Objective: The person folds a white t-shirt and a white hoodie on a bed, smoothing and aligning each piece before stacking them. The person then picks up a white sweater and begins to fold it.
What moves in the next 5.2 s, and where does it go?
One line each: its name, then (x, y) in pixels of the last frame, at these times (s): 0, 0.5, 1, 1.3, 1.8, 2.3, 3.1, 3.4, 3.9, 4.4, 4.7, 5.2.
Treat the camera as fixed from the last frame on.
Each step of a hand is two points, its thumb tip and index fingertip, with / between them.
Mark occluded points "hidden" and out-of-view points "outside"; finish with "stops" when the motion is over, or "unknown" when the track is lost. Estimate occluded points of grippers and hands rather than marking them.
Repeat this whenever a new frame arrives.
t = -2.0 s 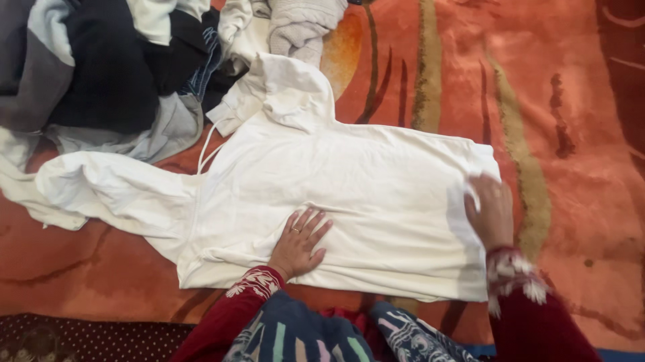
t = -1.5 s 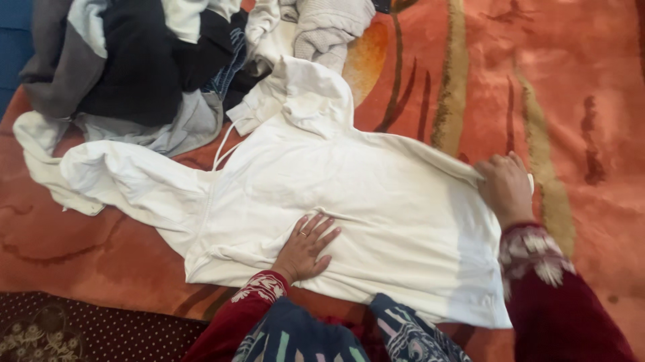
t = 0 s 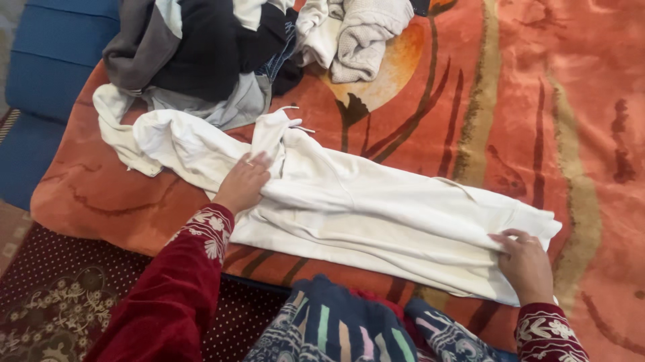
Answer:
white hoodie with black lettering: (338, 209) (332, 210) (334, 214) (333, 213) (335, 213) (336, 212) (336, 201) (338, 208) (340, 203) (341, 202) (350, 210) (357, 204)
left hand: (259, 190)/(266, 177) (233, 230)/(222, 221) (294, 154)/(283, 153) (273, 154)/(264, 148) (280, 137)/(273, 131) (305, 148)/(300, 128) (361, 212)/(358, 203) (374, 214)/(378, 227) (363, 195)/(363, 194) (369, 206)/(375, 212) (390, 185)/(382, 184) (393, 153)/(388, 154)
right hand: (507, 250)/(494, 235) (501, 262)/(488, 249) (487, 227)/(515, 202) (489, 229)/(517, 206) (508, 216)/(520, 211) (499, 218)/(513, 204) (531, 241)/(536, 260) (520, 262)/(531, 286) (568, 189)/(557, 181) (549, 226)/(542, 223) (540, 216)/(534, 223) (530, 192)/(524, 201)

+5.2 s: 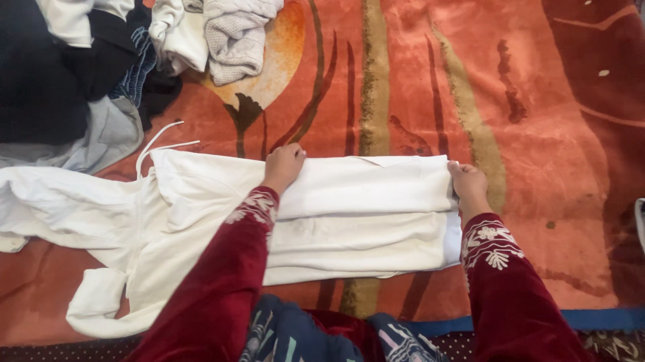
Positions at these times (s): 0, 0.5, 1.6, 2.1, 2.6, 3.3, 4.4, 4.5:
white hoodie with black lettering: (282, 214) (257, 221) (256, 222) (259, 229) (263, 228) (260, 225) (236, 225) (232, 227)
left hand: (305, 152)/(301, 154) (321, 211)/(338, 225) (215, 198)/(216, 187) (231, 262)/(220, 252) (186, 161)/(187, 175) (154, 167)/(144, 150) (102, 295)/(91, 300) (90, 293)/(79, 295)
right hand: (452, 158)/(449, 167) (461, 154)/(446, 157) (447, 180)/(448, 188) (403, 192)/(410, 167) (402, 192)/(408, 167) (400, 192)/(405, 167) (270, 246)/(256, 238) (250, 265)/(234, 255)

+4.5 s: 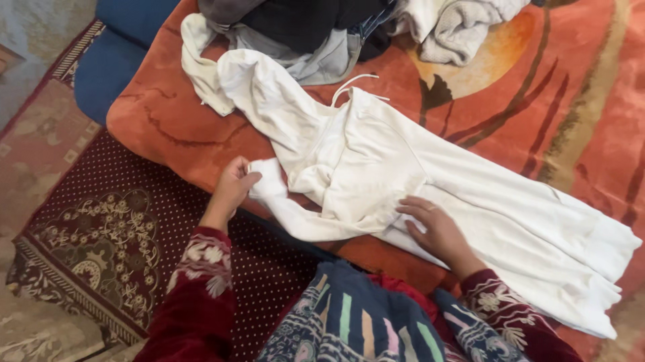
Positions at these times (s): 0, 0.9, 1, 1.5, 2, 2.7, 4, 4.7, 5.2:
white hoodie with black lettering: (405, 183) (402, 190) (401, 191) (398, 194) (415, 198) (416, 189) (459, 212) (461, 215) (455, 213)
left hand: (263, 176)/(254, 173) (393, 170)/(387, 156) (394, 162)/(384, 155) (402, 133)/(396, 123) (411, 216)/(410, 208) (311, 115)/(283, 98) (333, 188)/(333, 167) (349, 126)/(333, 126) (302, 69)/(301, 65)
right hand: (409, 222)/(401, 206) (599, 266)/(603, 262) (591, 268)/(590, 263) (592, 249)/(591, 250) (610, 260)/(627, 248) (530, 252)/(533, 240) (488, 193)/(477, 194) (414, 209)/(420, 179) (418, 208)/(420, 183)

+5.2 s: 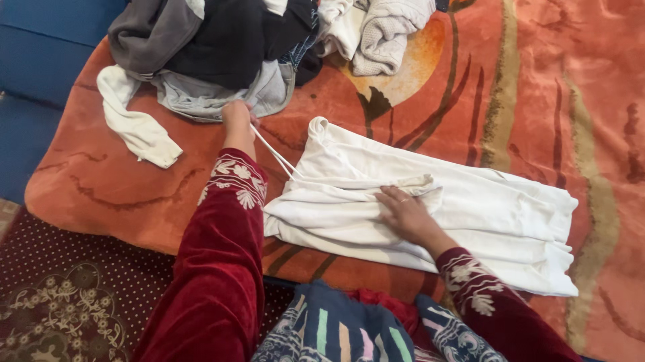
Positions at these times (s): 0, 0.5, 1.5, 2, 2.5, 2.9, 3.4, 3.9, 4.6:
white hoodie with black lettering: (418, 213) (420, 215) (418, 214) (416, 217) (412, 214) (413, 213) (376, 206) (403, 208) (375, 204)
left hand: (242, 102)/(240, 98) (381, 198)/(388, 199) (344, 191)/(343, 167) (382, 214)/(385, 185) (427, 235)/(436, 205) (430, 191)/(431, 180) (400, 182)/(394, 168) (450, 204)/(443, 186) (331, 207)/(339, 193)
right hand: (384, 216)/(380, 192) (408, 214)/(405, 205) (391, 201)/(393, 176) (444, 212)/(451, 195) (553, 239)/(541, 246) (540, 219)/(528, 208) (472, 214)/(472, 201) (463, 219)/(460, 203) (406, 218)/(426, 192)

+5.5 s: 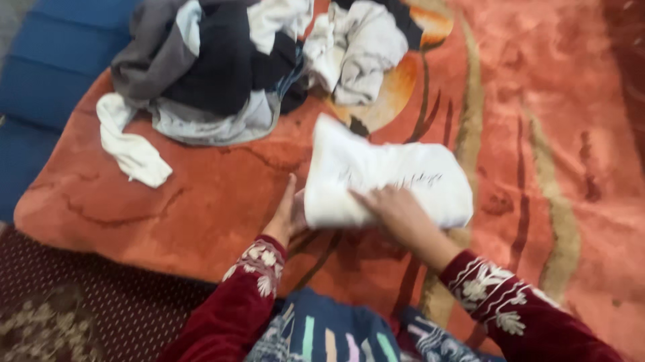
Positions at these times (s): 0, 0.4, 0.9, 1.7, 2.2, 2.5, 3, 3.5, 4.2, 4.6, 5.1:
white hoodie with black lettering: (383, 181) (366, 224) (374, 225) (370, 226) (376, 227) (368, 227) (372, 225) (368, 228) (372, 229) (365, 234) (358, 234)
left hand: (293, 176)/(324, 183) (327, 210)/(321, 198) (323, 186)/(323, 183) (338, 173)/(339, 175) (337, 183)/(336, 188) (321, 172)/(322, 180) (346, 186)/(332, 182) (373, 230)/(371, 199) (330, 211)/(323, 207) (326, 206)/(328, 210) (324, 202)/(315, 212)
right hand: (379, 215)/(353, 185) (406, 224)/(416, 206) (431, 215)/(430, 210) (416, 203)/(420, 204) (418, 201)/(420, 199) (424, 200)/(427, 196) (417, 178)/(422, 180) (376, 217)/(381, 192) (415, 217)/(426, 221) (415, 221)/(415, 224) (409, 224)/(416, 216)

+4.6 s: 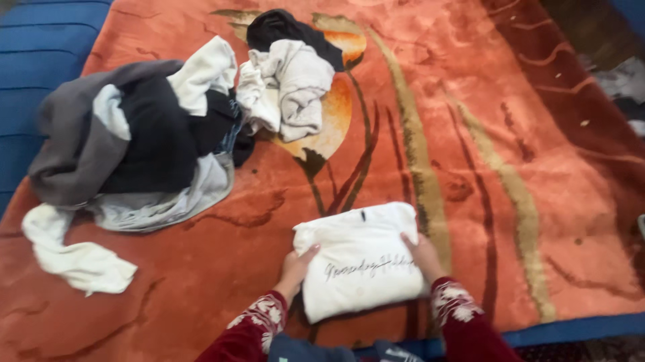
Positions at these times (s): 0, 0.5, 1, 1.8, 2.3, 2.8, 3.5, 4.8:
white hoodie with black lettering: (361, 260) (355, 263) (415, 263) outside outside outside outside hidden
left hand: (317, 246)/(320, 248) (314, 242)/(307, 254) (358, 233)/(349, 245) outside outside outside outside outside/(625, 267)
right hand: (402, 234)/(403, 236) (398, 239)/(401, 229) (474, 238)/(464, 241) outside outside outside outside outside

